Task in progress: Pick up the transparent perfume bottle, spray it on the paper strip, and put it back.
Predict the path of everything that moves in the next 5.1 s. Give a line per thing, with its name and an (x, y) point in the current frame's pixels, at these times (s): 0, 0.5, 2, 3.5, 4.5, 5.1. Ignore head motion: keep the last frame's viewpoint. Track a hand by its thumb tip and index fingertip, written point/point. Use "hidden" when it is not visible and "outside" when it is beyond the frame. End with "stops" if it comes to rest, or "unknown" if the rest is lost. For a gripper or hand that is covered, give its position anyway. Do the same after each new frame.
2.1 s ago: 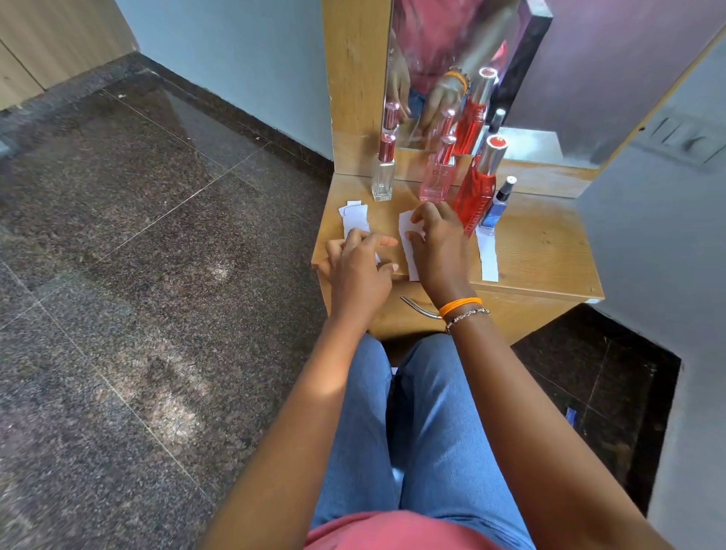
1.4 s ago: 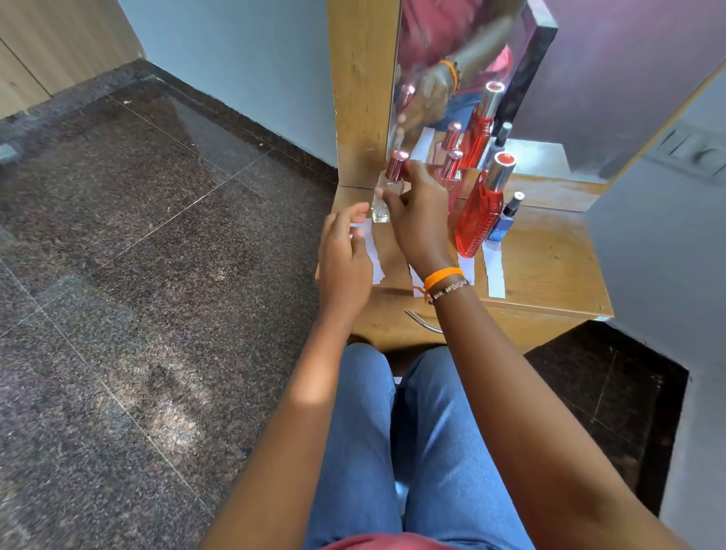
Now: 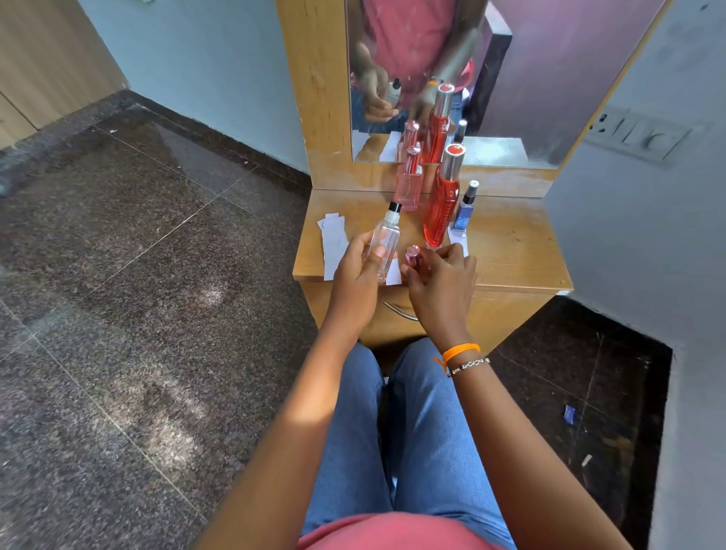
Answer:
transparent perfume bottle: (383, 244) (383, 245) (360, 244) (430, 265) (451, 268) (452, 270)
metallic rose cap of the transparent bottle: (414, 255) hidden (396, 260) (415, 254) hidden hidden
white paper strip: (392, 268) (392, 268) (392, 268) (389, 246) (424, 292) (431, 292)
left hand: (382, 243)/(393, 234) (381, 244)/(391, 235) (355, 239)/(366, 234) (383, 238)/(369, 224) (423, 283)/(423, 267) (432, 281)/(429, 265)
right hand: (405, 267)/(414, 252) (408, 264)/(420, 248) (395, 260)/(390, 255) (438, 247)/(431, 239) (441, 262)/(428, 239) (449, 259)/(438, 237)

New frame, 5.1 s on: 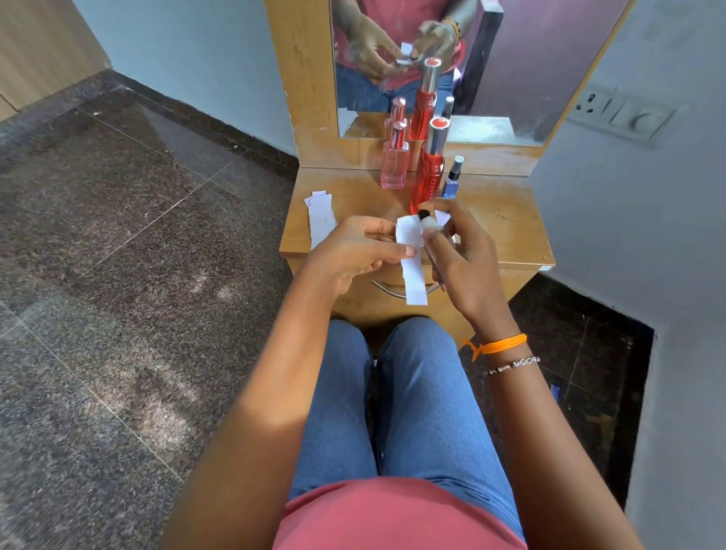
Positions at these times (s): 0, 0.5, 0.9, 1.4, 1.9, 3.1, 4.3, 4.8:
transparent perfume bottle: (436, 243) (474, 262) (501, 229) (492, 210) (487, 207) (456, 255) (508, 211) (484, 188)
metallic rose cap of the transparent bottle: hidden hidden hidden (402, 228) (400, 227) (470, 207) (538, 176) (500, 154)
white paper strip: (412, 261) (439, 266) (466, 239) (468, 231) (465, 230) hidden (469, 229) (469, 229)
left hand: (415, 254)/(413, 238) (438, 259)/(431, 241) (435, 236)/(428, 225) (416, 235)/(406, 209) (408, 237)/(407, 223) (454, 261)/(464, 251) (483, 266)/(470, 230) (483, 266)/(473, 228)
right hand: (433, 231)/(421, 209) (446, 246)/(467, 235) (473, 222)/(496, 212) (476, 215)/(495, 200) (477, 214)/(494, 198) (478, 213)/(472, 193) (505, 214)/(528, 184) (484, 187)/(500, 160)

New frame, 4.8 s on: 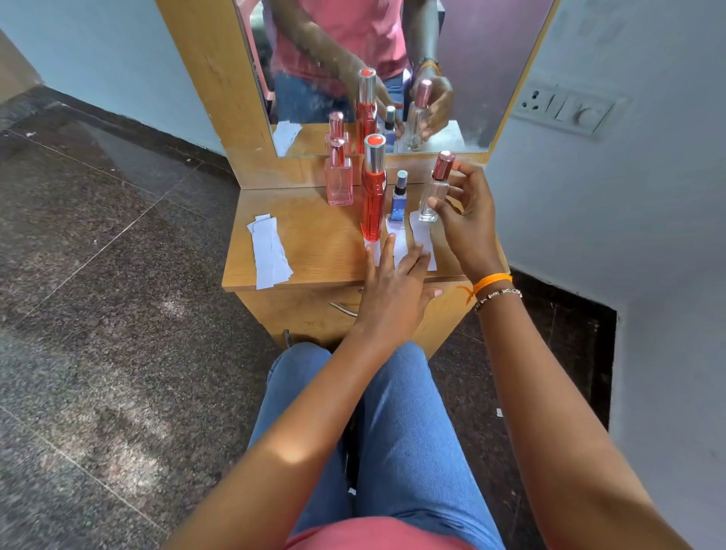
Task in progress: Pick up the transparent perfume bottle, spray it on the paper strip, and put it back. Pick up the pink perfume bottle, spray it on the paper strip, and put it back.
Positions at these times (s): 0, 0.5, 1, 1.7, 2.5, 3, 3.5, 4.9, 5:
white paper strip: hidden hidden hidden (241, 251) (234, 242) (244, 244) (267, 242) (284, 252) (284, 252)
left hand: (438, 282)/(426, 242) (437, 285)/(429, 246) (305, 274)/(314, 255) (271, 270)/(251, 245) (272, 268)/(256, 245) (274, 269)/(262, 241) (273, 254)/(270, 240) (272, 240)/(283, 216) (273, 241)/(285, 217)
right hand: (431, 200)/(445, 172) (424, 208)/(438, 176) (322, 252)/(317, 243) (273, 250)/(267, 210) (266, 226)/(269, 218) (274, 223)/(274, 220) (298, 211)/(302, 206) (333, 183)/(313, 137) (333, 181)/(315, 148)

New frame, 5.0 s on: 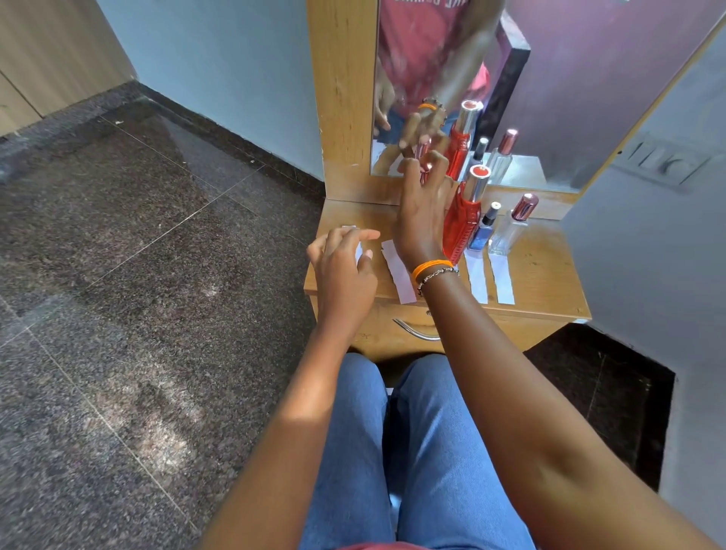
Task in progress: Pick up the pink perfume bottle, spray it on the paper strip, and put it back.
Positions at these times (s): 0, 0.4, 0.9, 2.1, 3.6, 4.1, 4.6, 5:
white paper strip: (398, 272) (398, 272) (398, 272) hidden (432, 297) (471, 334) (475, 338) (493, 335)
pink perfume bottle: hidden (374, 223) (411, 290) (408, 274) (470, 290) (468, 285) (470, 287) (507, 317)
metallic pink cap of the pink bottle: (425, 174) (393, 188) (437, 269) hidden hidden hidden hidden hidden
left hand: (362, 253)/(375, 232) (381, 251)/(377, 204) (434, 301)/(426, 283) (420, 262)/(416, 245) (412, 269)/(427, 251) (453, 292)/(455, 266) (456, 297)/(456, 272) (468, 297)/(462, 271)
right hand: (422, 203)/(411, 171) (397, 219)/(384, 176) (423, 241)/(451, 236) (432, 277)/(451, 259) (448, 295)/(478, 254) (483, 306)/(465, 251) (483, 303)/(474, 253) (481, 301)/(504, 290)

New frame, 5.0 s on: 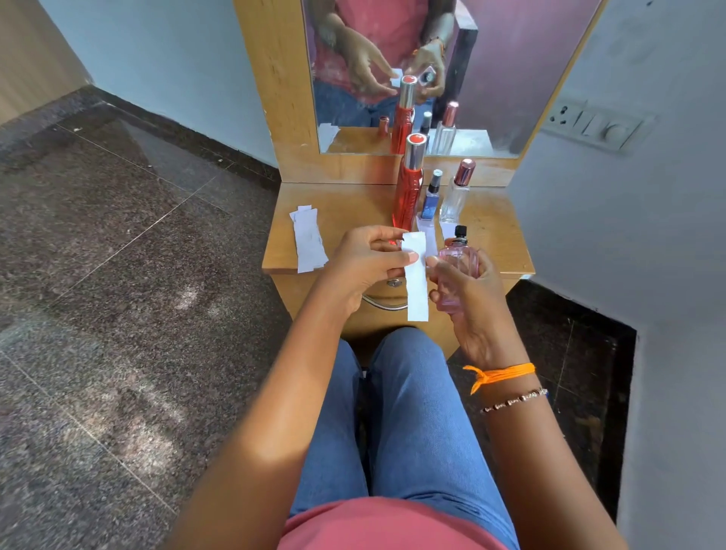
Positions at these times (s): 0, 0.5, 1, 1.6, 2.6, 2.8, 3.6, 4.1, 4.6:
white paper strip: (415, 276) (482, 245) (482, 229) stops
pink perfume bottle: (456, 277) (516, 247) (502, 212) (504, 222) (427, 265) (431, 267) (437, 256) (488, 196) (480, 203)
metallic pink cap of the pink bottle: hidden hidden hidden (391, 250) (423, 233) (439, 217) (457, 219) (504, 165) (490, 174)
left hand: (413, 258)/(409, 235) (464, 243)/(453, 219) (417, 253)/(418, 225) (402, 256)/(393, 221) (408, 234)/(422, 239) (423, 281)/(432, 266) (443, 267)/(434, 241) (445, 255)/(448, 240) (432, 251)/(439, 238)
right hand: (425, 260)/(446, 248) (486, 236)/(504, 224) (489, 223)/(498, 207) (488, 228)/(503, 212) (402, 259)/(420, 215) (439, 218)/(433, 204) (441, 262)/(451, 235) (495, 201)/(500, 179) (484, 205)/(487, 184)

